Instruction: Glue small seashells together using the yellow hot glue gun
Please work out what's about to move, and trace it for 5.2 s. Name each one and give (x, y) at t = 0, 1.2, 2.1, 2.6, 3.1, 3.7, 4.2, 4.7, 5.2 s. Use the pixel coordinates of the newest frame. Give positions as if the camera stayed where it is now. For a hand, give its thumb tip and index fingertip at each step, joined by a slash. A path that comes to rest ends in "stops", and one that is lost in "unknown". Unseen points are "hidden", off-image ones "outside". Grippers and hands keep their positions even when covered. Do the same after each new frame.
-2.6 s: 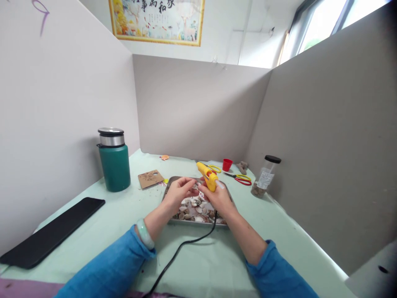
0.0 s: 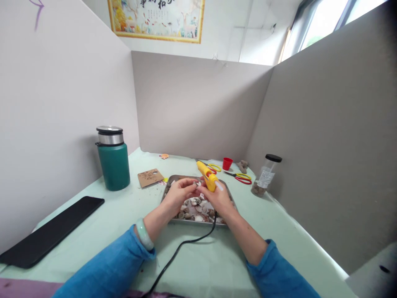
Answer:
yellow hot glue gun: (208, 175) (212, 184) stops
small seashell cluster: (198, 184) (186, 174) (188, 176) (190, 177) (187, 176) (188, 178) (189, 179) (188, 177) (187, 176)
left hand: (199, 185)/(198, 183) (186, 174)/(185, 171) (186, 176)/(186, 171) (187, 176)/(186, 172) stops
right hand: (199, 187)/(200, 179) (209, 192)/(204, 193) (208, 195)/(204, 194) (208, 193)/(204, 192) (207, 196)/(203, 195) stops

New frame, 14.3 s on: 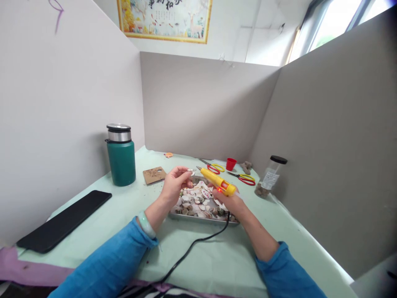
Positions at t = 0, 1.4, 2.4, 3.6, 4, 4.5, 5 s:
yellow hot glue gun: (220, 183) (209, 192) (210, 189) (208, 188) (205, 200) (201, 201) (201, 201)
left hand: (192, 172)/(188, 172) (192, 172)/(188, 173) (193, 173)/(188, 173) (188, 169)/(182, 170) (193, 172)/(188, 172) (198, 177)/(195, 177) (195, 177)/(193, 175)
right hand: (212, 191)/(210, 187) (205, 199)/(206, 190) (206, 197)/(207, 188) (206, 195)/(209, 192) (208, 208)/(208, 197) (200, 178)/(201, 178) (206, 178)/(207, 176)

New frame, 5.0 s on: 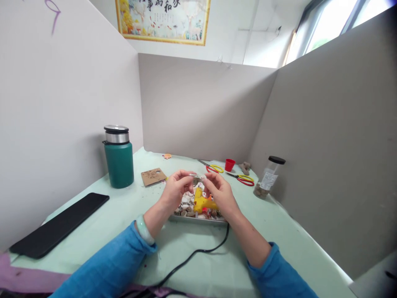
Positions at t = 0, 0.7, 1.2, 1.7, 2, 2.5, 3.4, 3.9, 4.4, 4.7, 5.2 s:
left hand: (194, 179)/(192, 177) (198, 183)/(196, 182) (200, 184)/(196, 182) (200, 184)/(196, 183) (200, 185)/(197, 184) (201, 183)/(198, 186) (199, 185)/(196, 182) (198, 185)/(197, 182) (206, 188)/(202, 184) (205, 188)/(204, 184) (202, 185)/(200, 183)
right hand: (204, 179)/(205, 177) (202, 187)/(202, 183) (203, 186)/(201, 183) (204, 187)/(201, 184) (204, 187)/(200, 184) (204, 184)/(203, 182) (202, 188)/(200, 184) (201, 189)/(198, 184) (206, 186)/(203, 181) (206, 186)/(205, 180) (207, 187)/(203, 187)

